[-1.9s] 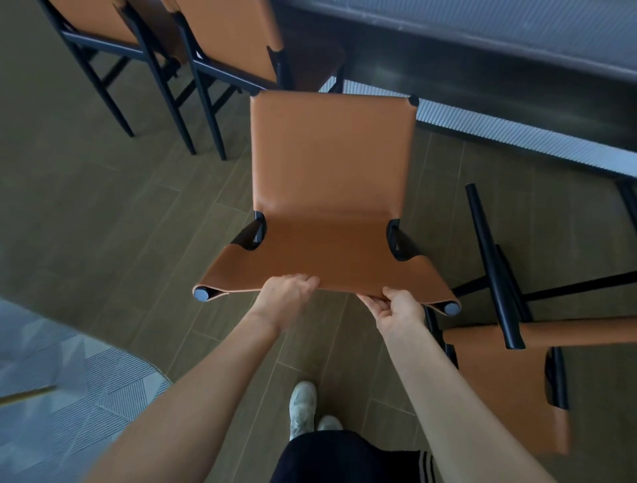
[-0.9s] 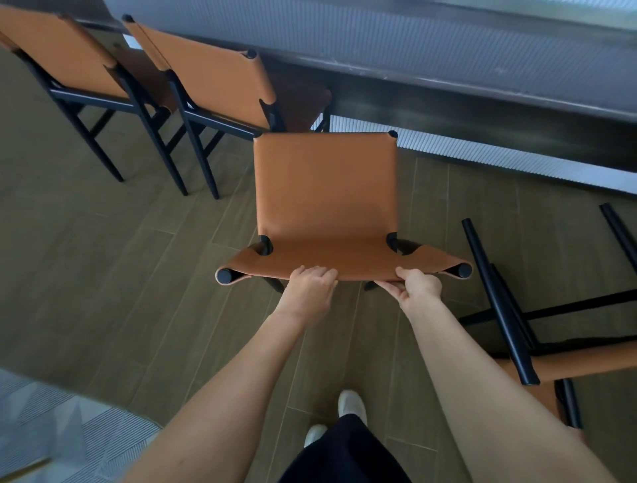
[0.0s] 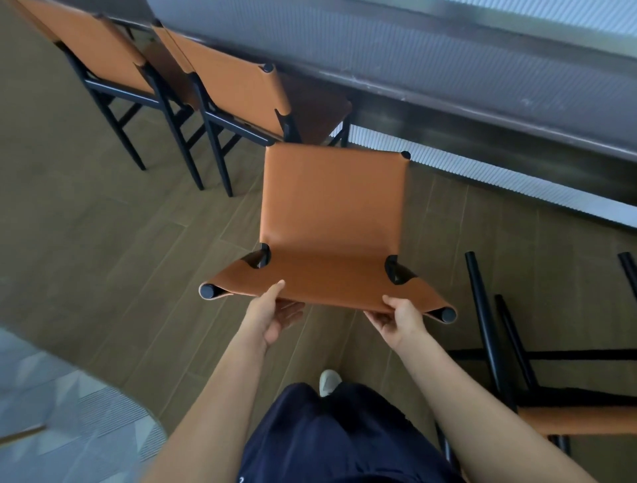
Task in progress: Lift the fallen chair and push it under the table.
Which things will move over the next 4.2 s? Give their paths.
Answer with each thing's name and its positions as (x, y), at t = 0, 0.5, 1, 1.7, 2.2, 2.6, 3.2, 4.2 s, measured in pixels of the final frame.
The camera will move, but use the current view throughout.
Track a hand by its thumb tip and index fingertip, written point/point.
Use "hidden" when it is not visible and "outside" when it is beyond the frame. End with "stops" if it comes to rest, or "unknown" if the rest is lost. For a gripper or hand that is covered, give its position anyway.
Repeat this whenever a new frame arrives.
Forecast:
orange leather chair with black legs: (330, 241) (324, 242) (314, 251) (308, 246) (300, 250) (299, 257) (316, 275) (323, 245)
left hand: (285, 282)/(289, 293) (282, 289)/(282, 283) (273, 298)/(275, 287) (262, 281)/(266, 269) (260, 278)/(264, 268) (258, 284)/(263, 273) (272, 297)/(278, 285) (289, 240)/(290, 244)
right hand: (379, 299)/(381, 296) (379, 303)/(387, 295) (375, 311)/(379, 302) (369, 291)/(377, 284) (363, 294)/(371, 286) (360, 303)/(369, 295) (377, 324)/(386, 316) (382, 268)/(383, 262)

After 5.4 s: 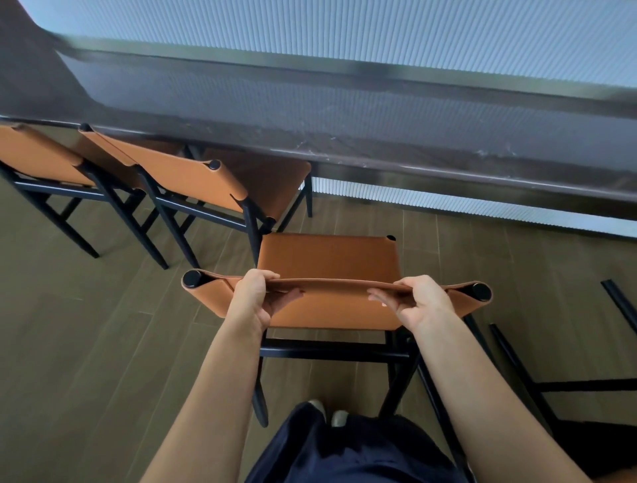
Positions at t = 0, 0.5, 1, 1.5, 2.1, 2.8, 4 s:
orange leather chair with black legs: (332, 299) (324, 304) (348, 276) (371, 215) (377, 183) (371, 190) (377, 194)
left hand: (282, 282)/(286, 279) (279, 294)/(285, 287) (306, 257)/(311, 252) (335, 200)/(338, 197) (342, 148)/(346, 144) (340, 160)/(348, 160) (347, 182)/(347, 181)
right hand: (390, 286)/(388, 281) (392, 301)/(392, 293) (415, 275)/(417, 267) (424, 211)/(425, 206) (426, 160)/(424, 160) (426, 171)/(427, 167) (422, 193)/(424, 189)

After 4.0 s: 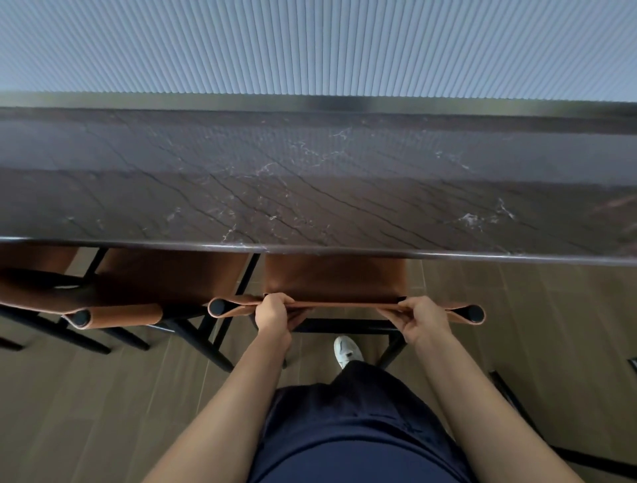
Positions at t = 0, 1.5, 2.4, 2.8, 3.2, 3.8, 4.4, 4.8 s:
orange leather chair with black legs: (338, 299) (333, 315) (326, 346) stops
left hand: (290, 304)/(292, 298) (310, 301)/(306, 301) (407, 467)/(412, 434) outside outside unknown
right hand: (397, 309)/(400, 296) (422, 325)/(407, 322) outside outside unknown

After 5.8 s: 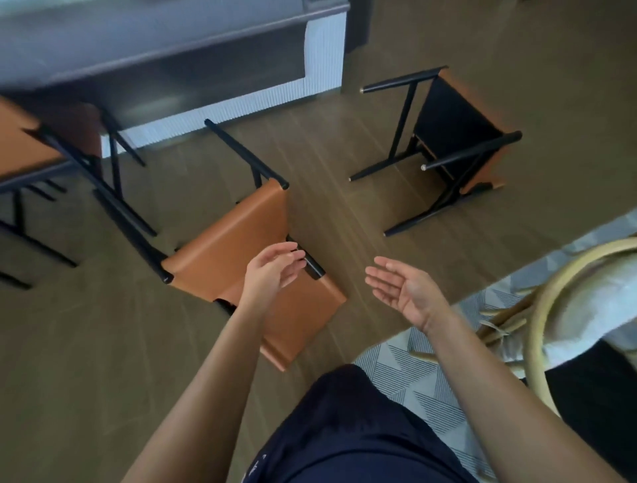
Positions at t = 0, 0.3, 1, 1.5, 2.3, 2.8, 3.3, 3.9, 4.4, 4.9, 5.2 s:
orange leather chair with black legs: (249, 269) (249, 269) (249, 269) (249, 269) (249, 269) (249, 269) (249, 269) (249, 269) (262, 283) (261, 292) (259, 290)
left hand: (290, 256)/(296, 247) (279, 282)/(287, 272) (291, 290)/(292, 282) (303, 298)/(306, 294) (298, 300)/(298, 298) (307, 312)/(304, 305) (312, 334)/(302, 315) (306, 336)/(305, 319) (307, 340)/(304, 320) (298, 355)/(295, 334) (296, 362)/(296, 338)
right hand: (387, 265)/(373, 261) (377, 272)/(364, 267) (342, 264)/(335, 267) (329, 283)/(323, 284) (313, 294)/(307, 295) (317, 303)/(310, 304) (327, 315)/(319, 316) (325, 324)/(323, 323) (322, 323)/(320, 321) (316, 337)/(313, 336) (320, 339)/(315, 340)

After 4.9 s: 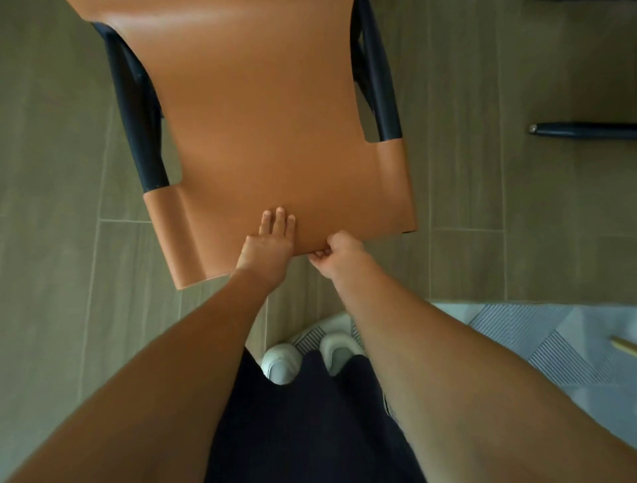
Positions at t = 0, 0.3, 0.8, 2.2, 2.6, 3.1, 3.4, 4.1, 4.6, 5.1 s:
orange leather chair with black legs: (249, 65) (243, 36) outside outside outside outside outside outside outside outside
left hand: (274, 254)/(287, 211) (258, 271)/(283, 217) outside/(114, 113) unknown
right hand: (326, 239)/(321, 234) (338, 249)/(326, 245) (278, 242)/(251, 192) unknown

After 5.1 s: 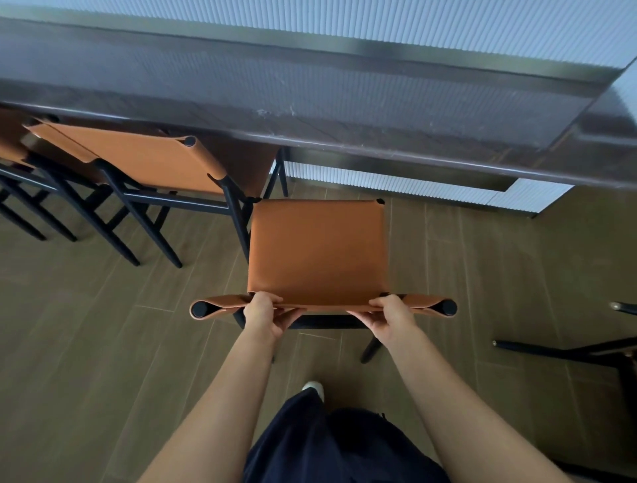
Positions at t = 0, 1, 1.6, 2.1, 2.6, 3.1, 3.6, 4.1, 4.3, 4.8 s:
orange leather chair with black legs: (318, 274) (314, 264) (340, 218) (354, 177) (361, 157) (358, 153) (354, 162) (346, 147) stops
left hand: (282, 304)/(278, 295) (281, 277)/(282, 266) (308, 192)/(312, 192) (321, 134)/(326, 132) (324, 113)/(331, 107) (327, 110)/(334, 104) (326, 131)/(326, 132) (315, 133)/(317, 125) (316, 130)/(318, 121) (318, 132)/(318, 128)
right hand: (366, 308)/(370, 292) (377, 286)/(382, 272) (393, 211)/(396, 204) (401, 153)/(403, 150) (407, 131)/(407, 132) (409, 129)/(408, 126) (401, 149)/(403, 145) (384, 145)/(387, 137) stops

